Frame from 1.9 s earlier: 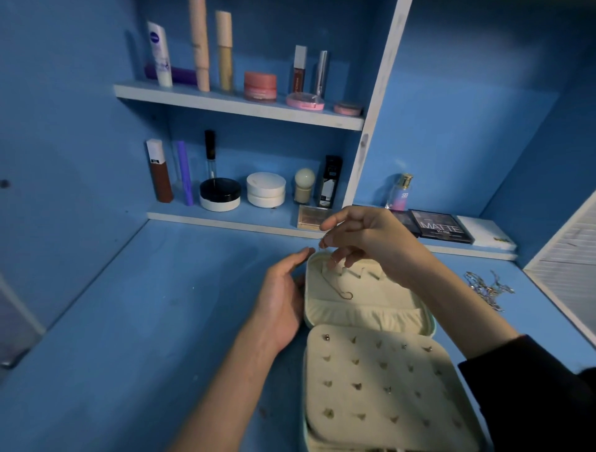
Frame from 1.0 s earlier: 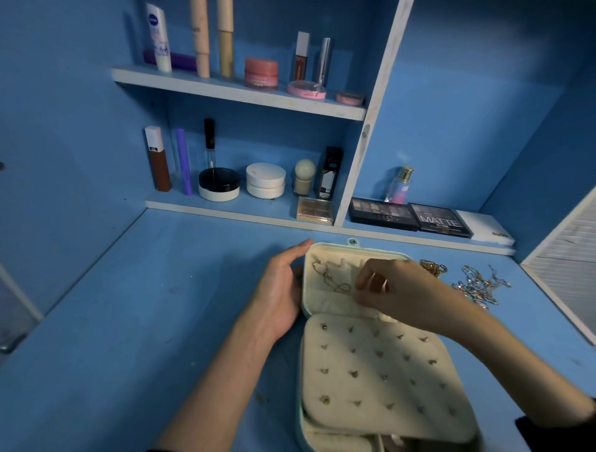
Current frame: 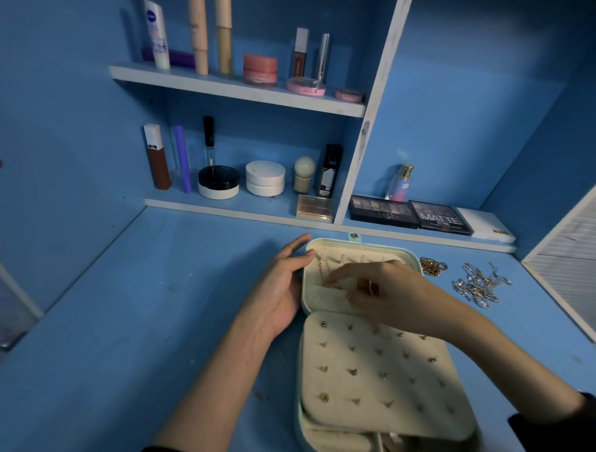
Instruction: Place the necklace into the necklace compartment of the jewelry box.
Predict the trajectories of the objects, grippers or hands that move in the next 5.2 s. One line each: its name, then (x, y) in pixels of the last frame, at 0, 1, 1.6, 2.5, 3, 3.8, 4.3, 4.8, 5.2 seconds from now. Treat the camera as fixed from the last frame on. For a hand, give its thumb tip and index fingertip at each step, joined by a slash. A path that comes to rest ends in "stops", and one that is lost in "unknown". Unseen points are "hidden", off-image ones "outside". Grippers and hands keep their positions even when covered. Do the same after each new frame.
gold link chain necklace: (434, 267) (434, 267) (434, 267) (434, 267) (432, 267) (449, 253) (456, 250) (354, 282) (351, 283)
right hand: (350, 289)/(317, 275) (352, 280)/(317, 263) (343, 277)/(306, 260) (350, 277)/(333, 268) (432, 262)/(430, 262) (469, 215)/(468, 221) (454, 194)/(456, 188) (349, 242)/(340, 233) (356, 246)/(345, 239)

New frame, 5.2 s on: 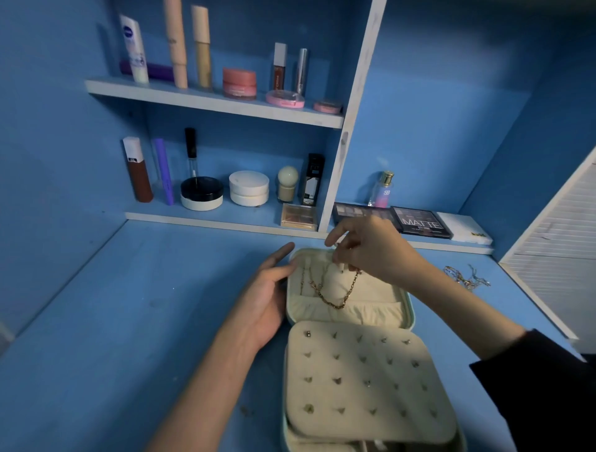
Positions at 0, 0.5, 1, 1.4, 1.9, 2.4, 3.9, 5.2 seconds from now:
right hand: (339, 254)/(327, 248) (329, 246)/(317, 238) (351, 269)/(336, 264) (345, 307)/(351, 308) (337, 298)/(334, 296) (358, 293)/(337, 298) (361, 291)/(331, 288) (423, 264)/(421, 270)

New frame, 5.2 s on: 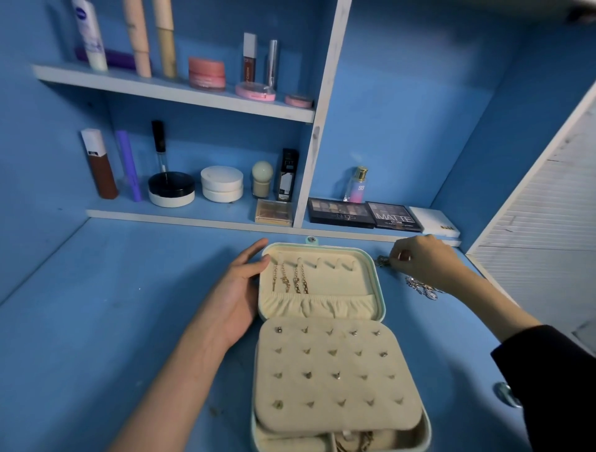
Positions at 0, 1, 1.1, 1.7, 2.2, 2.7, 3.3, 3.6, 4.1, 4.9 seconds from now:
long smooth gold necklace: (385, 261) (379, 229) (373, 231) (343, 242) (321, 269) (336, 282) (322, 285) (323, 289) (319, 282) (319, 281)
dark beaded chain necklace: hidden (382, 270) (379, 275) (369, 285) stops
right hand: (395, 257)/(393, 262) (384, 181)/(379, 169) (380, 187)/(372, 166) (348, 208)/(336, 184) (331, 237)/(321, 218) (358, 293)/(337, 272) (336, 278)/(328, 262) (345, 292)/(328, 285) (327, 276)/(325, 273) (335, 300)/(334, 302)

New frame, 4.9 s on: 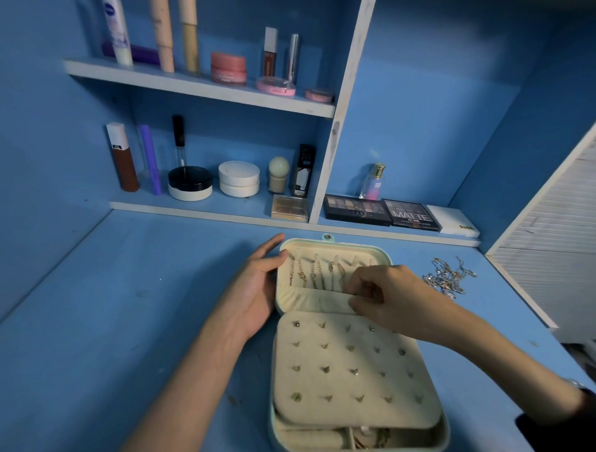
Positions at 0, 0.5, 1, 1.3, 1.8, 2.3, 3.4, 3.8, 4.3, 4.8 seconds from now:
dark beaded chain necklace: (386, 283) (386, 283) (386, 283) (386, 283) (386, 283) (386, 283) (386, 283) (387, 284) (380, 270) (365, 253)
right hand: (352, 297)/(351, 298) (351, 290)/(334, 275) (352, 289)/(334, 270) (350, 289)/(334, 268) (348, 297)/(344, 302) (345, 293)/(331, 268) (404, 264)/(392, 257) (391, 289)/(401, 293) (394, 245)/(395, 250) (367, 223)/(369, 226)

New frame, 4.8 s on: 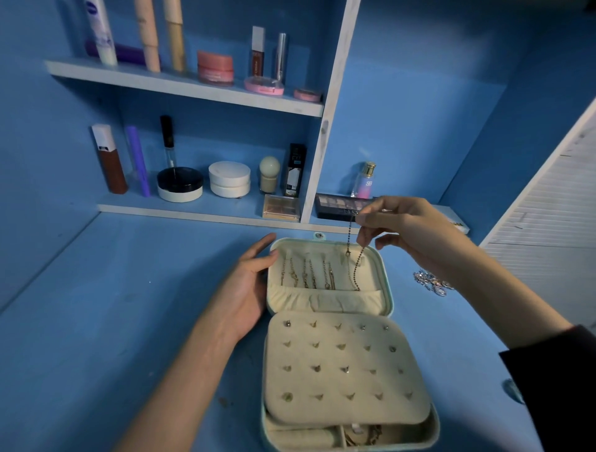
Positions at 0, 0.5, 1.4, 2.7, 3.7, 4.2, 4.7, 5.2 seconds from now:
dark beaded chain necklace: (355, 252) (359, 272) (355, 281) (349, 280) stops
right hand: (356, 221)/(358, 225) (380, 253)/(384, 257) (359, 261)/(363, 275) (359, 295)/(355, 285) (361, 296)/(351, 296) (360, 292)/(334, 273) (360, 295)/(345, 280) (363, 297)/(349, 297)

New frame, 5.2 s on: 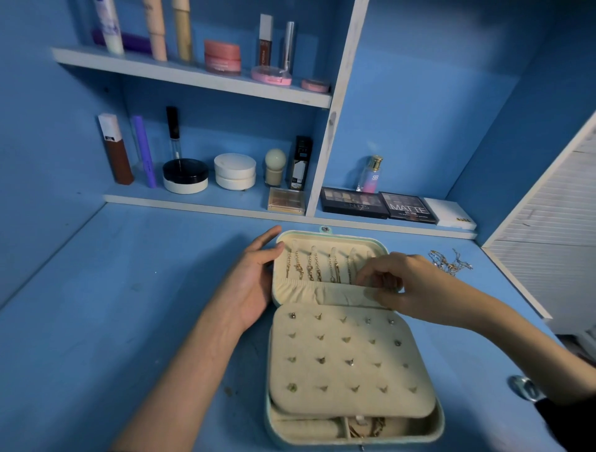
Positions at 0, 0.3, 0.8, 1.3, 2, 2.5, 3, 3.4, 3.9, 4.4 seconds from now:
silver necklace with dark pendant: (444, 264) (444, 264) (444, 264) (460, 268) (499, 167) (489, 143) (475, 148) (464, 150) (431, 160) (420, 190)
right hand: (368, 291)/(355, 290) (400, 248)/(391, 248) (442, 282)/(462, 289) (453, 268)/(456, 276) (508, 141)/(500, 145) (487, 125)/(486, 130) (473, 131)/(469, 136) (469, 129)/(466, 131) (452, 118)/(449, 122) (432, 155)/(432, 158)

